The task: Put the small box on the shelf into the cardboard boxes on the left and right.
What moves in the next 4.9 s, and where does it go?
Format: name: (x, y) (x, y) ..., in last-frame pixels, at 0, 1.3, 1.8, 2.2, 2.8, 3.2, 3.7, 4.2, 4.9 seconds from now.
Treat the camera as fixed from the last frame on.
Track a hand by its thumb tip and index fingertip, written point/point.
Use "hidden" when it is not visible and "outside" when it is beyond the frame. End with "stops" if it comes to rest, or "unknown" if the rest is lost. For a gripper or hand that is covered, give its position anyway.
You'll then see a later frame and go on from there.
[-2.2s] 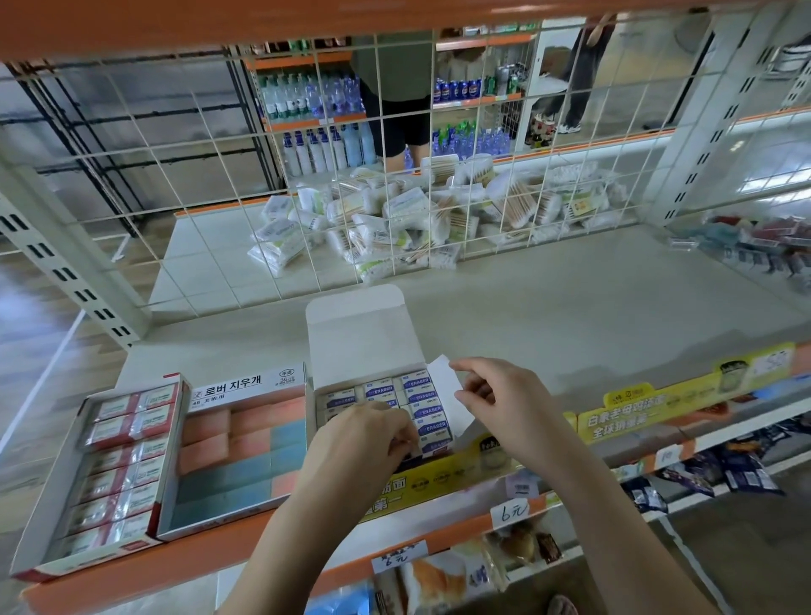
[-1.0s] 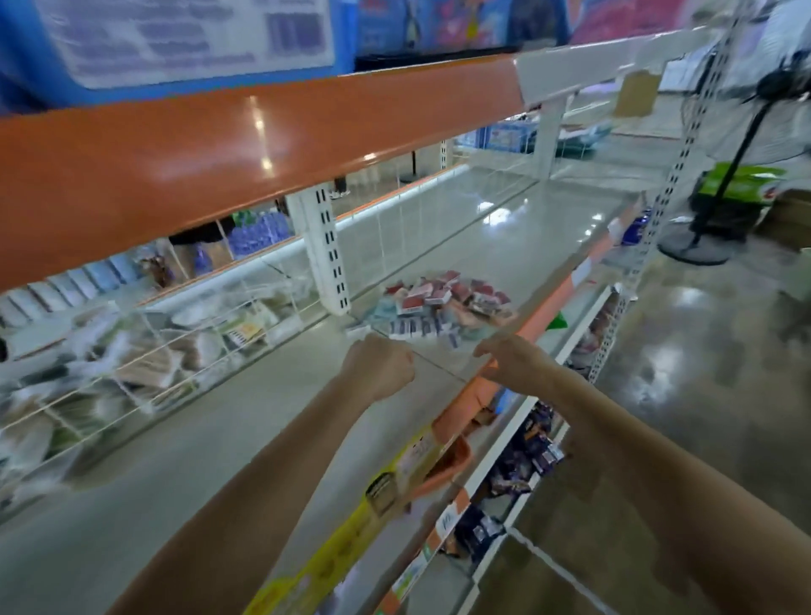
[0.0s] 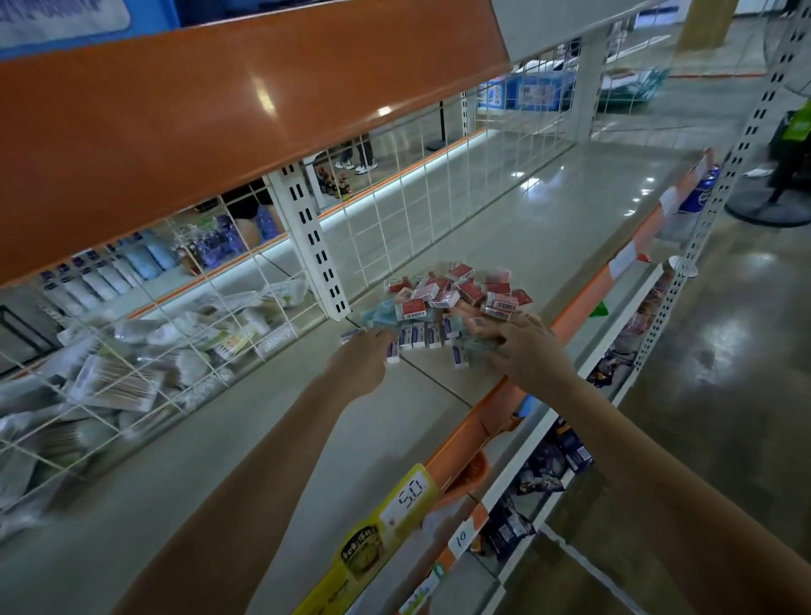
blue-and-white boxed eraser: (393, 351) outside outside outside outside outside outside outside outside
teal eraser: (479, 344) outside outside outside outside outside outside outside outside
left hand: (370, 357)/(394, 329) outside outside outside outside outside outside outside outside
right hand: (480, 343)/(489, 325) outside outside outside outside outside outside outside outside

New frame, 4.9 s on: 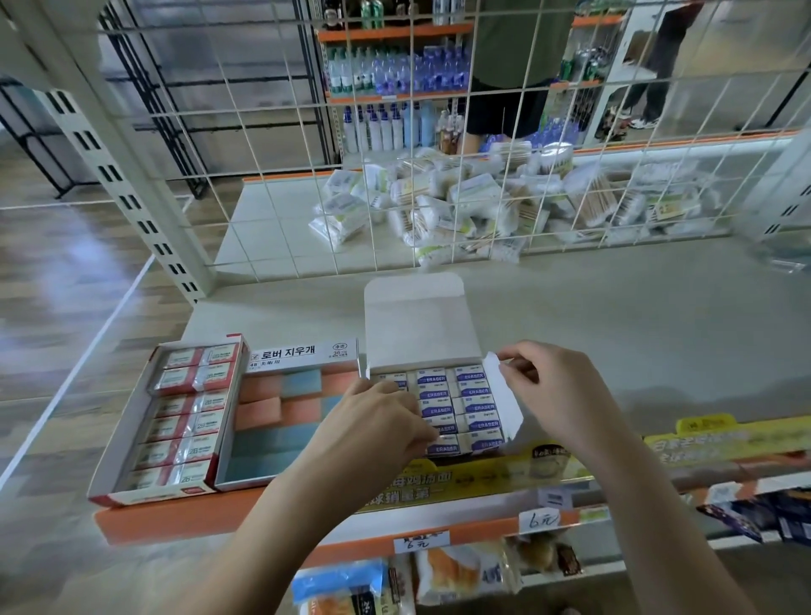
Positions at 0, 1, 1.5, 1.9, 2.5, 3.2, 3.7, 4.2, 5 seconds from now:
blue-and-white boxed eraser: hidden hidden hidden outside outside (630, 311) (427, 393) (373, 407) (373, 406)
blue-and-white boxed eraser: hidden hidden outside outside outside (688, 315) (490, 375) (450, 403) (391, 444)
left hand: (446, 427)/(454, 417) outside outside outside outside (633, 316)/(634, 299) (437, 403)/(424, 381) (376, 415)/(369, 396) (375, 411)/(372, 397)
right hand: (502, 360)/(494, 346) outside outside outside outside (684, 318)/(672, 305) (491, 381)/(477, 373) (399, 438)/(394, 421) (395, 443)/(388, 436)

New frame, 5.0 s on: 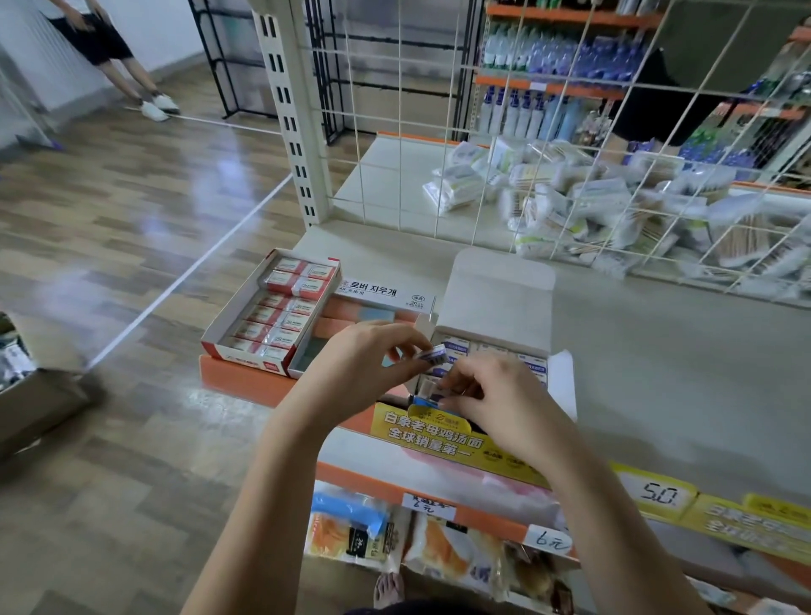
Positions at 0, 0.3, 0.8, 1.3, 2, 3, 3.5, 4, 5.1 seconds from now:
blue-and-white boxed eraser: (432, 355) (433, 360) (430, 359) (433, 356) (435, 354) (435, 356) (435, 355) (434, 353) (459, 376)
blue-and-white boxed eraser: (437, 394) (431, 393) (436, 393) (440, 394) (456, 388) (444, 398) (441, 398) (445, 398) hidden
left hand: (433, 359)/(434, 347) (430, 364)/(433, 350) (431, 365)/(434, 352) (432, 361)/(438, 349) (434, 358)/(438, 348) (432, 358)/(437, 349) (432, 357)/(438, 349) (431, 355)/(435, 348) (466, 374)/(471, 351)
right hand: (441, 395)/(436, 387) (446, 386)/(433, 381) (444, 384)/(432, 384) (445, 393)/(433, 381) (457, 392)/(442, 369) (451, 398)/(430, 383) (446, 388)/(433, 381) (450, 405)/(431, 387) (476, 399)/(471, 395)

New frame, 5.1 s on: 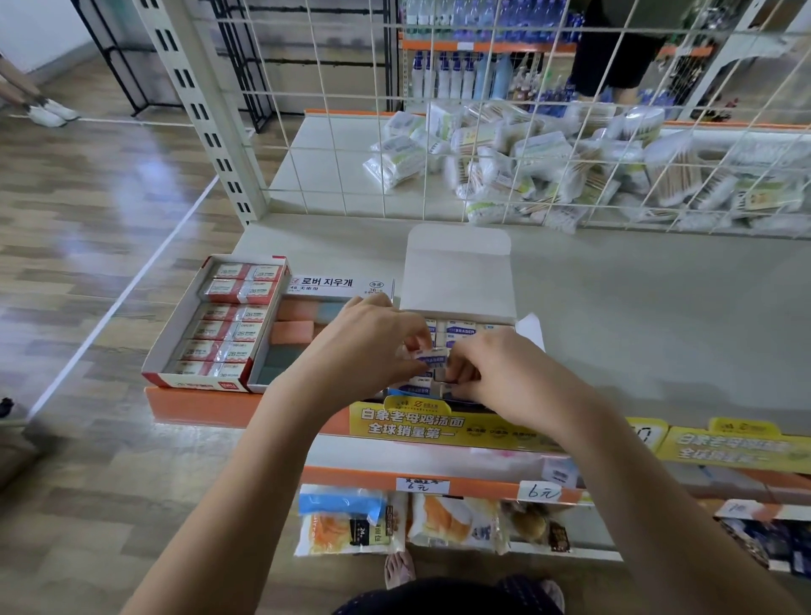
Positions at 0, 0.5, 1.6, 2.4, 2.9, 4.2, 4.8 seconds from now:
blue-and-white boxed eraser: (431, 359) (431, 361) (431, 360) (428, 358) (428, 357) (429, 354) (421, 321)
blue-and-white boxed eraser: hidden hidden hidden (451, 373) (460, 382) (458, 391) (459, 393)
left hand: (437, 356)/(438, 331) (433, 361)/(431, 341) (432, 361)/(431, 340) (433, 358)/(426, 337) (429, 360)/(424, 339) (433, 357)/(427, 339) (432, 311)/(430, 294)
right hand: (451, 379)/(446, 376) (448, 388)/(444, 384) (442, 384)/(438, 374) (454, 366)/(439, 352) (459, 387)/(439, 368) (472, 384)/(446, 379) (470, 328)/(457, 319)

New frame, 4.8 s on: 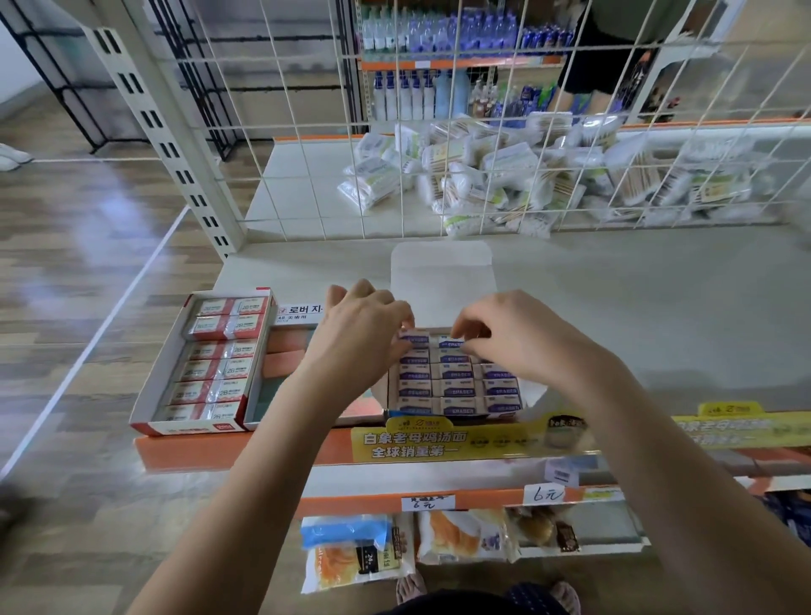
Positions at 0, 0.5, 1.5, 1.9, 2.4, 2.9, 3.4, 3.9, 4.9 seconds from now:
red-and-white boxed eraser: hidden hidden hidden hidden hidden outside (701, 260) (307, 319) (140, 348)
red-and-white boxed eraser: hidden hidden hidden outside outside outside (758, 259) (377, 288) (197, 340)
left hand: (423, 329)/(420, 311) (421, 329)/(418, 316) outside outside outside outside (679, 247)/(706, 259) (296, 309)/(303, 317) (127, 347)/(136, 335)
right hand: (463, 341)/(449, 334) (453, 337)/(439, 333) outside outside outside outside (790, 246)/(771, 272) (395, 274)/(393, 300) (200, 320)/(207, 320)

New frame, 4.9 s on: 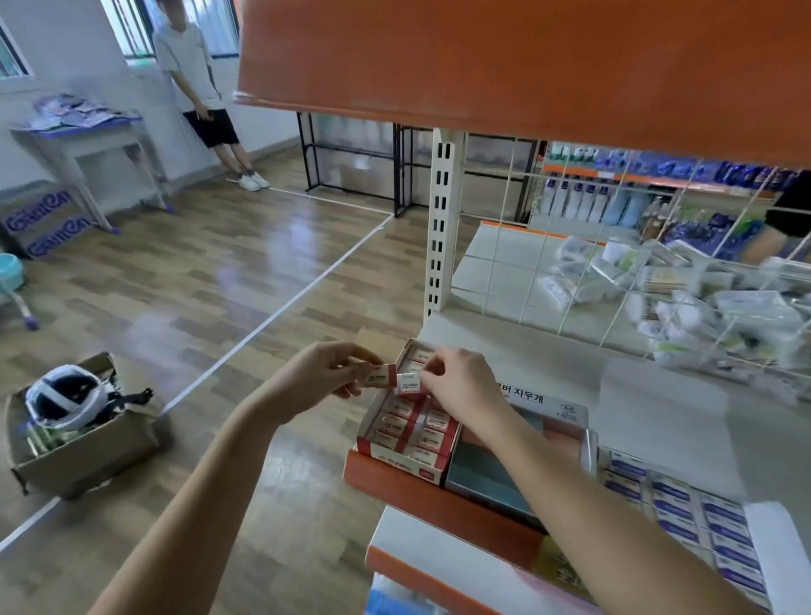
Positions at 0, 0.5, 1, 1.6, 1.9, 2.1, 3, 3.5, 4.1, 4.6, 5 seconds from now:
red-and-white boxed eraser: (379, 375) (381, 381) (381, 392) (424, 385) (434, 393) (436, 401) (444, 392) hidden hidden hidden hidden
left hand: (370, 370)/(381, 364) (369, 376)/(381, 372) (368, 385)/(382, 380) (442, 383)/(451, 377) (450, 398)/(453, 384) (449, 409)/(459, 386) (452, 402)/(458, 379) (481, 385)/(491, 360) outside outside outside
right hand: (424, 367)/(424, 368) (408, 385)/(410, 370) (407, 387)/(417, 374) (475, 380)/(477, 372) (483, 385)/(480, 378) (482, 387)/(481, 379) (483, 392)/(480, 386) (505, 393)/(497, 372) outside outside outside

